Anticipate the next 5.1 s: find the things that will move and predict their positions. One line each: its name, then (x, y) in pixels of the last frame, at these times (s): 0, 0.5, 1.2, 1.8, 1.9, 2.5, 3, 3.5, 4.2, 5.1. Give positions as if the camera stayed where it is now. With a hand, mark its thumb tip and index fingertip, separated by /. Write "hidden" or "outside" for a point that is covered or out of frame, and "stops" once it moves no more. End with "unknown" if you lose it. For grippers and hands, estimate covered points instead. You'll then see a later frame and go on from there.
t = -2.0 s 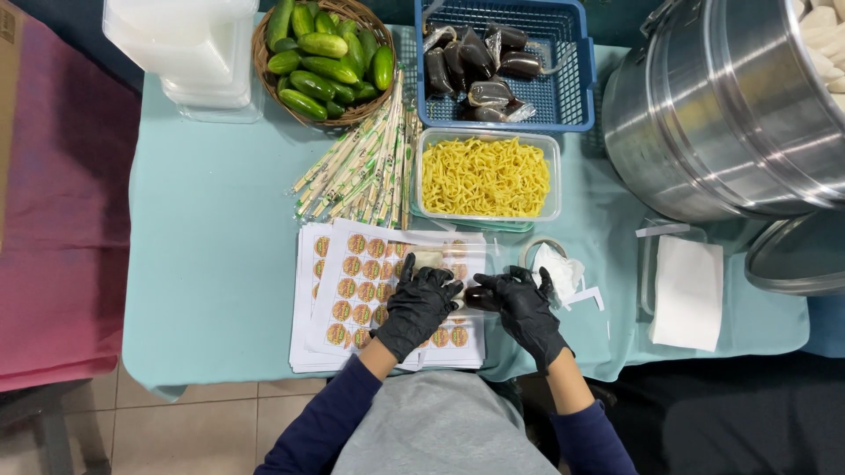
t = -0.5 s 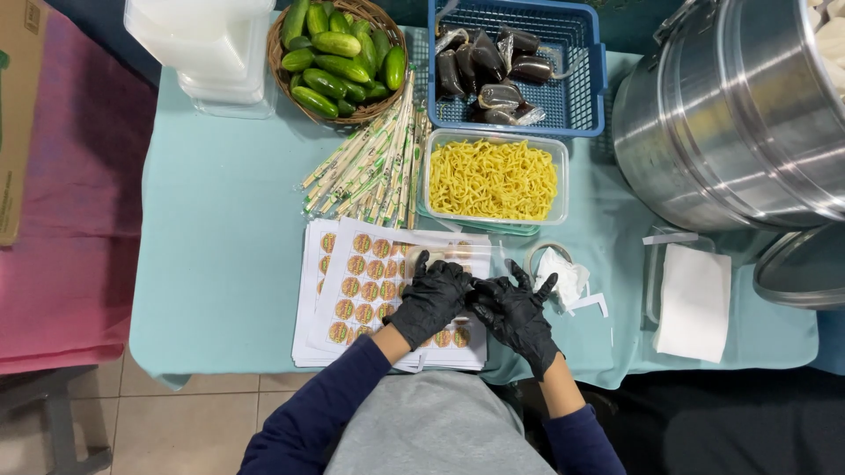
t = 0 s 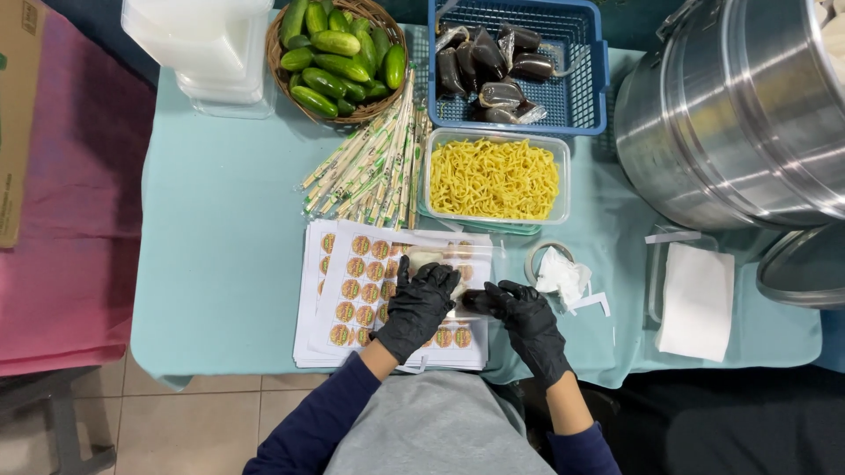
dark green cucumber: (323, 83) (323, 83) (323, 83) (323, 83) (323, 83) (323, 83) (320, 82) (337, 96) (477, 266) (463, 263)
left hand: (454, 301)/(459, 271) (456, 300)/(462, 270) (409, 274)/(407, 246) (424, 278)/(404, 238) (418, 279)/(404, 239) (364, 292)/(358, 258) (356, 295)/(358, 265) (360, 287)/(361, 261) (391, 278)/(387, 239) (422, 282)/(427, 254)
right hand: (501, 310)/(486, 283) (503, 304)/(477, 282) (441, 291)/(440, 260) (469, 248)/(472, 239) (471, 224)/(477, 212) (371, 73)/(374, 74) (326, 95)/(333, 76) (355, 105)/(361, 94) (492, 266)/(498, 253) (482, 261)/(488, 246)

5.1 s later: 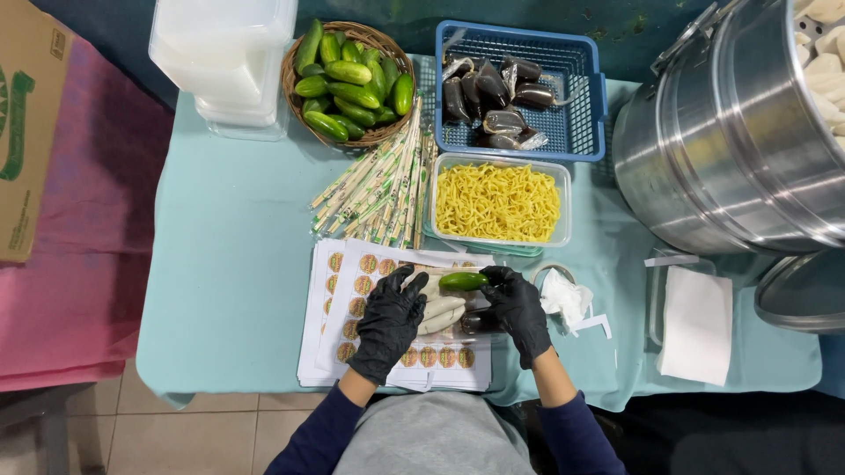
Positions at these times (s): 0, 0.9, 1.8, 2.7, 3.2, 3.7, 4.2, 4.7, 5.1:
dark green cucumber: (463, 281) (357, 135) hidden hidden (328, 105) stops
small green cucumber: (312, 87) (312, 87) hidden (314, 86) (470, 278) (466, 285) (457, 284) stops
left hand: (423, 300)/(429, 273) (375, 131)/(348, 117) (392, 92)/(333, 36) (321, 89)/(271, 67) (473, 284)/(476, 248) (464, 302)/(470, 271) (458, 300)/(456, 279) (451, 297)/(453, 277) (375, 274)/(365, 250)
right hand: (483, 280)/(488, 265) (522, 285)/(527, 259) (520, 302)/(522, 278) (523, 298)/(523, 278) (489, 297)/(501, 268) (468, 287)/(478, 267) (463, 284)/(466, 269) (509, 269)/(513, 256) (487, 213)/(495, 190)

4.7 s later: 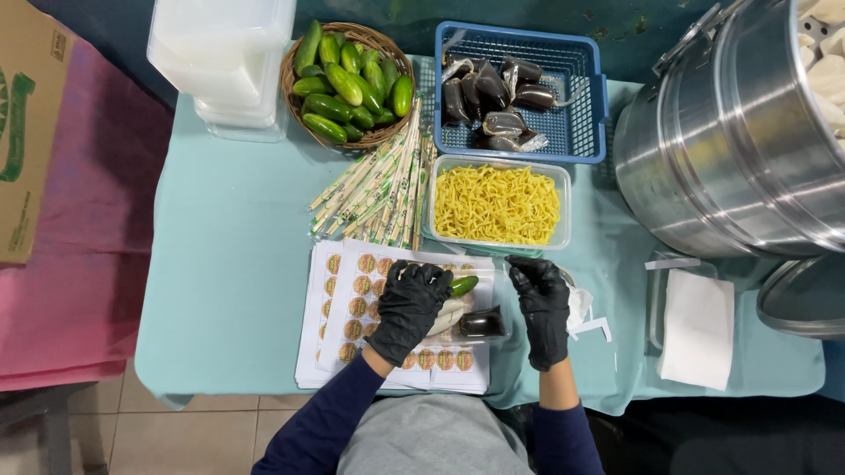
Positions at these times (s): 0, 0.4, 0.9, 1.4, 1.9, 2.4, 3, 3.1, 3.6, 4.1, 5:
bunch of yellow noodles: hidden hidden (476, 205) (524, 193) (615, 156) (600, 236) (500, 298) (499, 297) (481, 297) stops
left hand: (450, 300)/(452, 280) (374, 277)/(363, 253) (365, 280)/(326, 259) (375, 284)/(345, 258) (386, 283)/(358, 256) (378, 283)/(377, 264) (410, 297)/(408, 273) (413, 301)/(413, 278) (420, 305)/(420, 280) (418, 304)/(417, 280) (416, 306)/(413, 278)
right hand: (508, 272)/(512, 259) (486, 215)/(494, 193) (476, 209)/(475, 193) (539, 175)/(544, 162) (615, 169)/(624, 152) (652, 227)/(658, 204) (516, 286)/(510, 278) (508, 290)/(498, 284) (481, 288)/(475, 281) (474, 309)/(480, 286) (471, 295)/(474, 287)

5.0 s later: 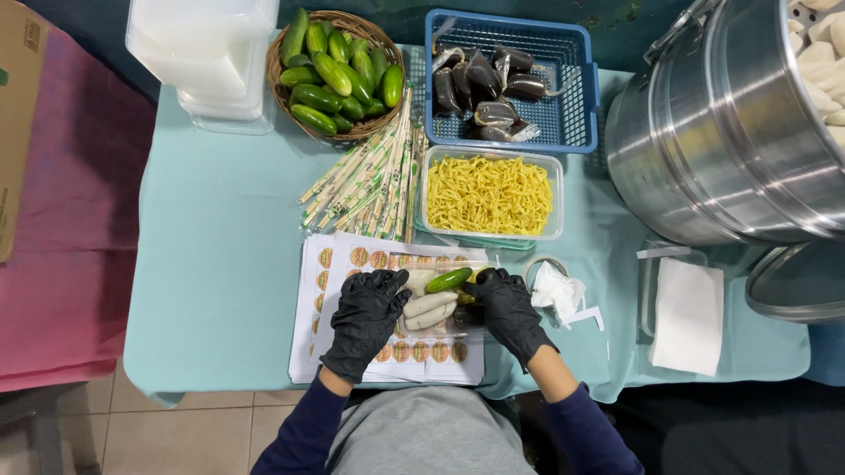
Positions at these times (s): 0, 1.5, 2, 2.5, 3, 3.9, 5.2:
bunch of yellow noodles: hidden (510, 165) (556, 247) (551, 301) (485, 288) (477, 286) (524, 285)
left hand: (409, 299)/(407, 271) (402, 305)/(402, 276) (401, 305)/(399, 276) (411, 312)/(407, 279) (417, 320)/(416, 282) (490, 302)/(479, 260) (482, 289)/(483, 272)
right hand: (464, 288)/(468, 279) (521, 164)/(530, 142) (579, 243)/(600, 218) (561, 295)/(578, 275) (500, 293)/(504, 277) (483, 295)/(493, 275) (540, 291)/(549, 277)

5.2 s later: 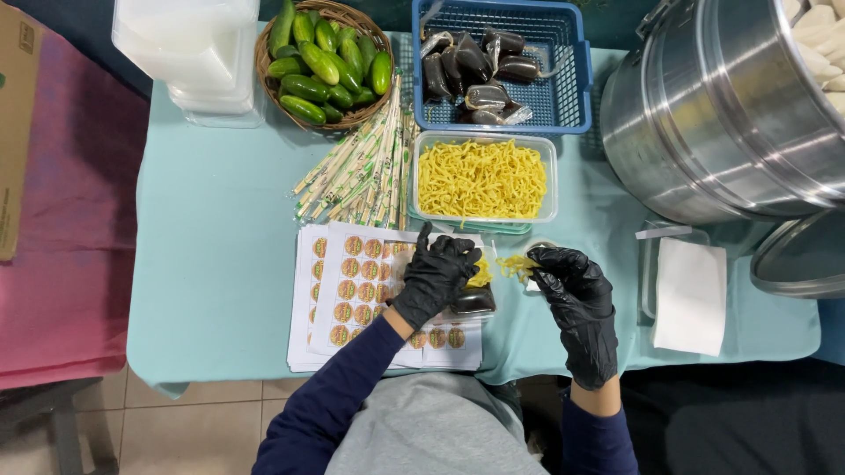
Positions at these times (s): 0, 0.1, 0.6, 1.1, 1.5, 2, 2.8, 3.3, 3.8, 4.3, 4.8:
bunch of yellow noodles: (516, 265) (514, 268) (480, 269) (496, 274) (473, 267) (474, 271) (474, 268) (480, 267) (477, 260) (477, 271) (471, 271)
left hand: (477, 273)/(478, 256) (474, 265)/(473, 241) (494, 278)/(489, 260) (457, 263)/(458, 247) (458, 265)/(462, 251) (451, 263)/(452, 247) (447, 276)/(447, 263) (473, 280)/(462, 275) (467, 275)/(464, 265) (467, 274)/(460, 271) (444, 273)/(442, 257)
right hand: (532, 271)/(541, 256) (528, 273)/(537, 257) (493, 278)/(501, 260) (516, 277)/(521, 263) (487, 276)/(488, 258) (478, 271)/(481, 256) (499, 263)/(492, 252) (491, 274)/(491, 254) (472, 276)/(480, 260) (483, 265)/(494, 252) (482, 270)/(480, 255)

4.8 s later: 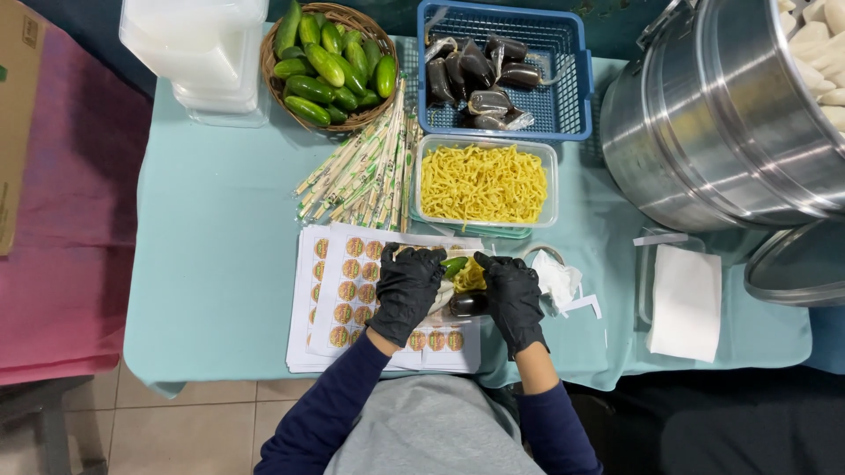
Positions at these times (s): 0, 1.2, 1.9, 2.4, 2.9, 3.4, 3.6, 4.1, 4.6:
single yellow noodle strand: hidden hidden (513, 229) (518, 286) (496, 282) (480, 272) (471, 270) hidden hidden
left hand: (445, 276)/(442, 260) (439, 252)/(433, 228) (388, 278)/(381, 263) (393, 283)/(387, 267) stops
right hand: (481, 274)/(479, 259) (468, 228)/(469, 206) (539, 224)/(544, 214) (551, 278)/(557, 275) (508, 272)/(510, 267) (488, 272)/(488, 261) (477, 275)/(475, 264) (458, 273)/(471, 253) (461, 284)/(463, 271)

